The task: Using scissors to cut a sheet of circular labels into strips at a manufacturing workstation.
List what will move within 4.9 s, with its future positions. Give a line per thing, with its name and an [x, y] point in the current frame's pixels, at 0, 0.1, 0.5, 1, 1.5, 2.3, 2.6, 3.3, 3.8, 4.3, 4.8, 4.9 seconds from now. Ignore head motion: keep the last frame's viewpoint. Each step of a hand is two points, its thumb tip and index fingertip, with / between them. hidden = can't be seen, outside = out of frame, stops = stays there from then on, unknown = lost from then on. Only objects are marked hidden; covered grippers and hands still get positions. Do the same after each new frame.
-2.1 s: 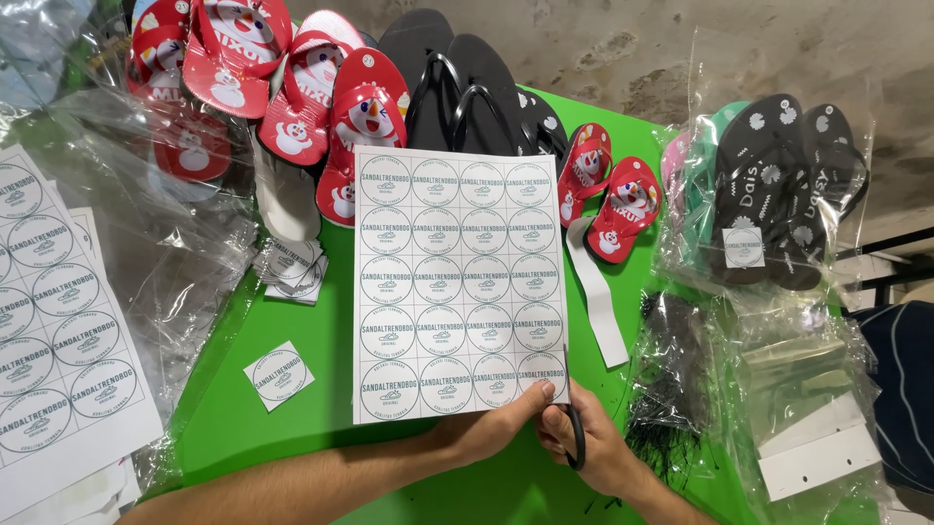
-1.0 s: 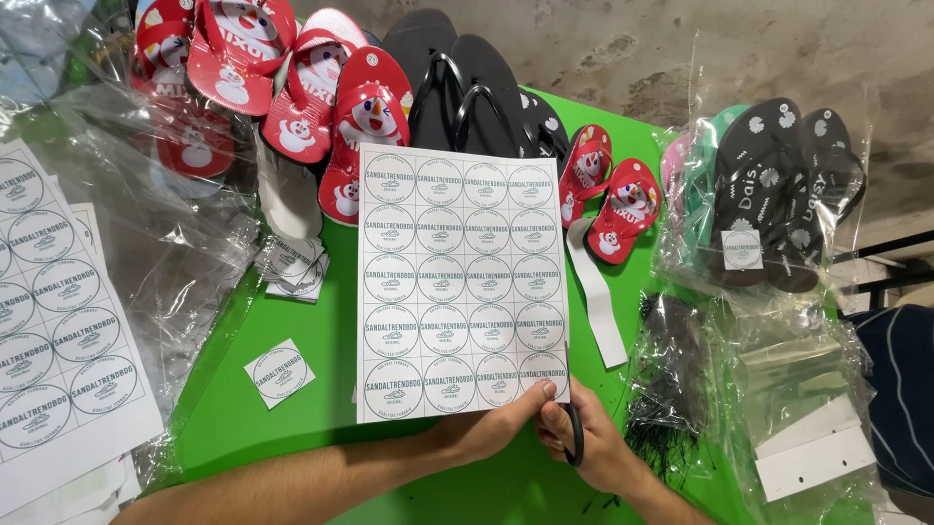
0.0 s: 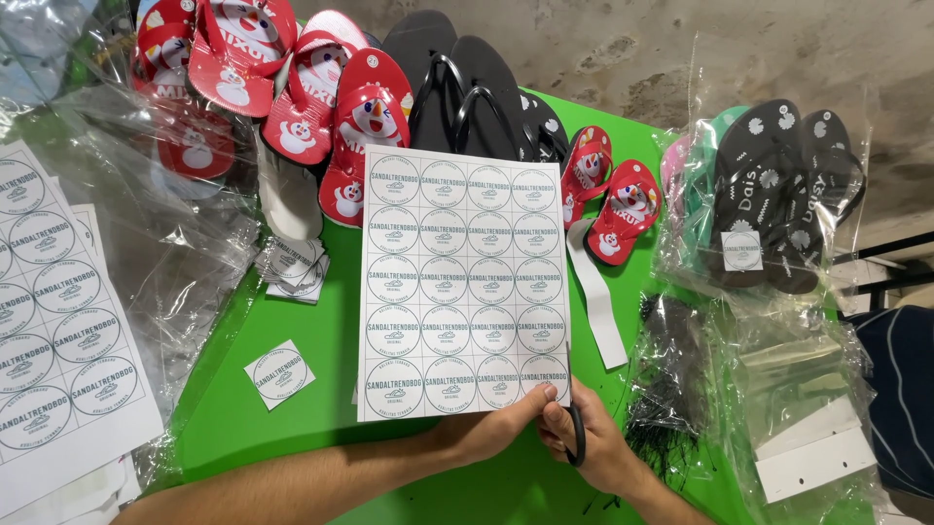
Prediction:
left hand: [552, 385]/[568, 363] [552, 384]/[565, 357] [553, 384]/[568, 359] [554, 386]/[571, 363] [554, 385]/[579, 384] [539, 381]/[538, 404] [540, 382]/[545, 403] [541, 386]/[551, 403] [541, 388]/[542, 408] stops
right hand: [549, 408]/[539, 408] [550, 409]/[540, 408] [551, 408]/[536, 404] [551, 407]/[533, 400] [552, 405]/[535, 403] [553, 402]/[536, 404] [553, 401]/[539, 408] [554, 400]/[535, 396] [554, 401]/[534, 393] [553, 399]/[532, 390] [554, 402]/[534, 395] [554, 401]/[538, 401]

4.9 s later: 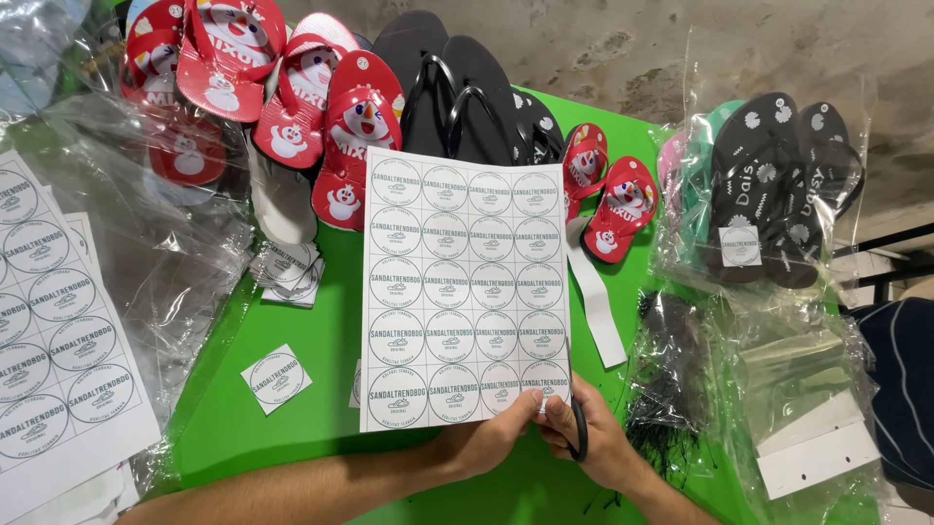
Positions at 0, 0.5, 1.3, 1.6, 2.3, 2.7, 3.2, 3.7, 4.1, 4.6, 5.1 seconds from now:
left hand: [538, 389]/[539, 409] [539, 392]/[536, 415] [541, 398]/[552, 404] [540, 398]/[548, 412] [542, 400]/[556, 404] [543, 401]/[559, 391] [543, 398]/[564, 382] [542, 402]/[558, 401] [543, 404]/[555, 414] [544, 404]/[555, 370] [546, 405]/[556, 367]
right hand: [552, 400]/[535, 400] [551, 402]/[528, 391] [562, 404]/[529, 387] [560, 404]/[527, 383] [559, 401]/[531, 385] [559, 403]/[527, 380] [557, 401]/[528, 376] [558, 400]/[530, 371] [561, 403]/[535, 358] [561, 404]/[531, 368] [561, 405]/[531, 366]

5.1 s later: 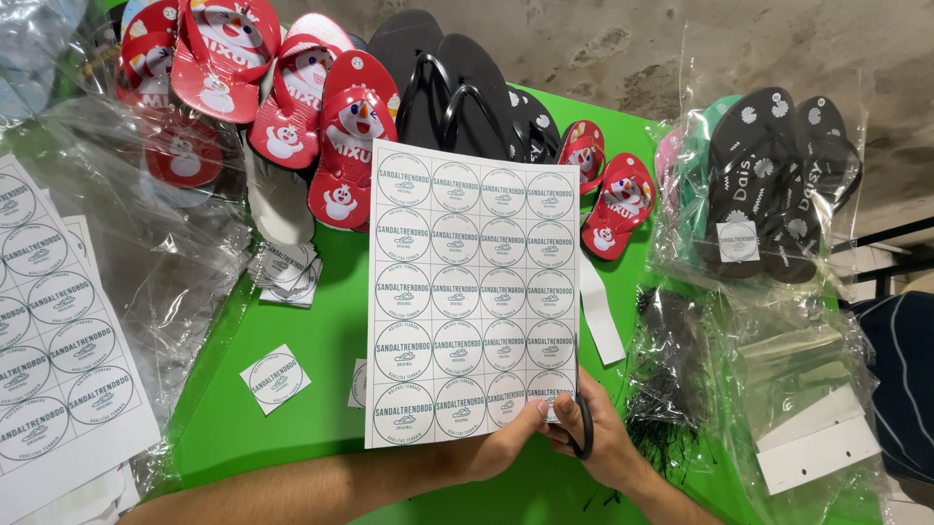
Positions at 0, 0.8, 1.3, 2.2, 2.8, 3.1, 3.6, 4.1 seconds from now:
left hand: [544, 403]/[555, 365] [545, 403]/[560, 368] [545, 405]/[558, 367] [546, 407]/[549, 426] [546, 407]/[565, 391] [546, 410]/[548, 429] [546, 410]/[545, 432] [546, 411]/[566, 395]

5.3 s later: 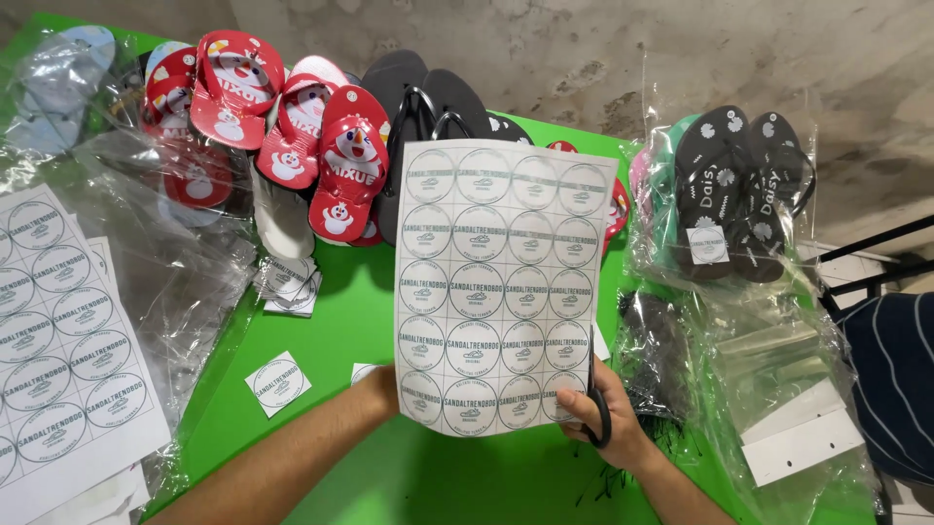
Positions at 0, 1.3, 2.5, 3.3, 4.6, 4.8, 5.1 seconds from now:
white sheet of circular labels: [501, 287] [465, 390] stops
black-handled scissors: [594, 389] [593, 422] [585, 400] stops
left hand: [475, 374]/[495, 368] [455, 307]/[461, 314] [451, 305]/[443, 300] [454, 301]/[428, 295] [456, 292]/[454, 305] stops
right hand: [562, 397]/[548, 371] [565, 446]/[537, 420] [562, 413]/[542, 408] [567, 412]/[540, 411] [551, 406]/[564, 417] stops

